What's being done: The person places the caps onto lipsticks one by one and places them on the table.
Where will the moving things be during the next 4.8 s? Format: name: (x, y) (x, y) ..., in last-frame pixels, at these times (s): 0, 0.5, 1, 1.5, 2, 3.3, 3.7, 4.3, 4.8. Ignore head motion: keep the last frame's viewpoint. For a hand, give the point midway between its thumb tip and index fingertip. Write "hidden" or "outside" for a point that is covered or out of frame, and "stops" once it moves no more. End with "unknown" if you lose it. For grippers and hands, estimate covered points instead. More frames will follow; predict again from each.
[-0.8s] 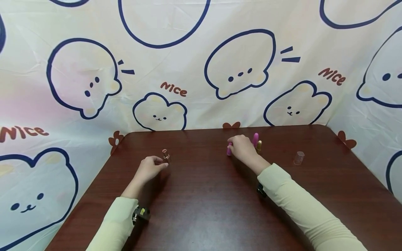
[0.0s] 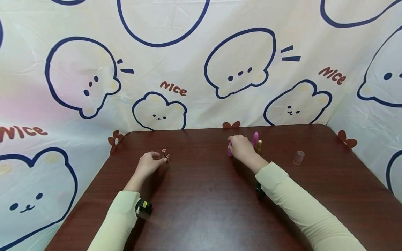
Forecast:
rose-gold lipstick base: (165, 155) (165, 155) (166, 154) (166, 154) (166, 154) (167, 152) (167, 153) (170, 153) (173, 151)
left hand: (159, 158) (161, 156) (163, 156) (164, 158) (164, 158) (164, 157) (165, 158) (167, 157) (169, 155)
right hand: (224, 143) (223, 143) (223, 142) (225, 143) (233, 139) (291, 147) (292, 154) (293, 157) (289, 158)

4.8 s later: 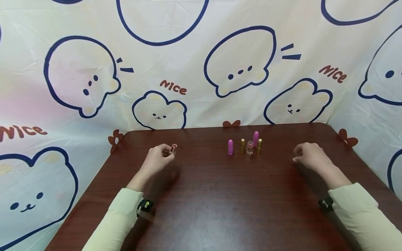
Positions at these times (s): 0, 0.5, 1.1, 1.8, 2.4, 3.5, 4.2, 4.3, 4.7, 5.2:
rose-gold lipstick base: (173, 150) (178, 148) (187, 147) (198, 149) (209, 155) (217, 159) stops
clear plastic lipstick cap: (295, 158) (283, 159) (263, 157) (245, 154) (237, 154) (230, 157) (226, 159) stops
left hand: (169, 154) (174, 153) (182, 151) (194, 152) (205, 158) (213, 162) stops
right hand: (290, 157) (277, 159) (259, 157) (241, 155) (233, 154) (226, 157) (222, 159) (222, 159) stops

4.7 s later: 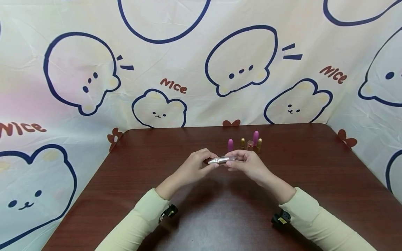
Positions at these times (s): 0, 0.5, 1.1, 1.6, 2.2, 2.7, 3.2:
rose-gold lipstick base: (218, 160) (217, 160) (217, 162) (217, 161) (216, 154) (215, 150) (214, 153)
clear plastic lipstick cap: (226, 160) (226, 160) (223, 161) (222, 159) (217, 150) (216, 147) (214, 150)
left hand: (215, 164) (214, 164) (213, 165) (213, 165) (211, 158) (212, 154) (211, 157)

